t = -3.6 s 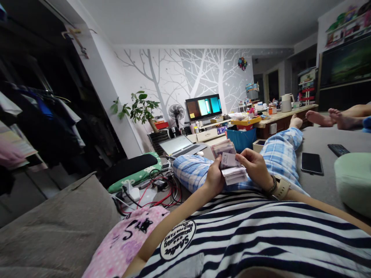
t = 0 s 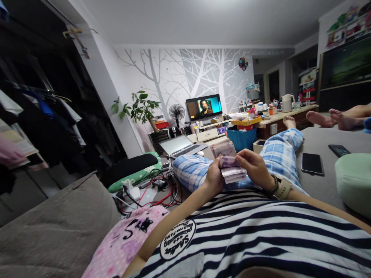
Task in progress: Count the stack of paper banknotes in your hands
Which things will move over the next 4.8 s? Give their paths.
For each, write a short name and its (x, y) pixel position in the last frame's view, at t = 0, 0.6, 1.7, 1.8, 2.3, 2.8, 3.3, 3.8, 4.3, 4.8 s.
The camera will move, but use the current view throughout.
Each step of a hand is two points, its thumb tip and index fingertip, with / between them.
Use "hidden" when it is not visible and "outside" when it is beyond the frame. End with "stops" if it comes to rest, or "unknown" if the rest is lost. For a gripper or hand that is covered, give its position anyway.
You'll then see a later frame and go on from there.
left hand: (223, 153)/(230, 154) (224, 154)/(229, 156) (227, 158)/(231, 156) (228, 159)/(231, 156) (225, 155)/(230, 155) (223, 153)/(229, 152) (224, 154)/(230, 152) (224, 154)/(230, 152) (223, 153)/(231, 152) (227, 158)/(230, 156)
right hand: (236, 158)/(237, 163) (237, 157)/(237, 163) (236, 157)/(241, 158) (236, 155)/(242, 154) (237, 155)/(241, 161) (237, 158)/(239, 163) (237, 157)/(239, 163) (237, 157)/(239, 164) (236, 159)/(239, 164) (236, 155)/(241, 162)

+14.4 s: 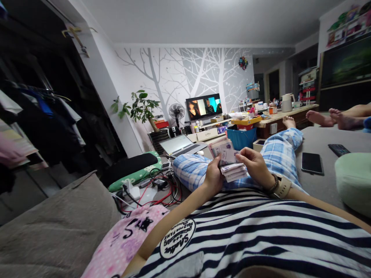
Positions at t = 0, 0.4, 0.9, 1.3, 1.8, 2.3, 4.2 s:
left hand: (223, 154)/(228, 153) (224, 156)/(228, 152) (223, 154)/(230, 152) (222, 153)/(229, 152) (221, 152)/(229, 152) (218, 148)/(226, 151) (223, 154)/(229, 153)

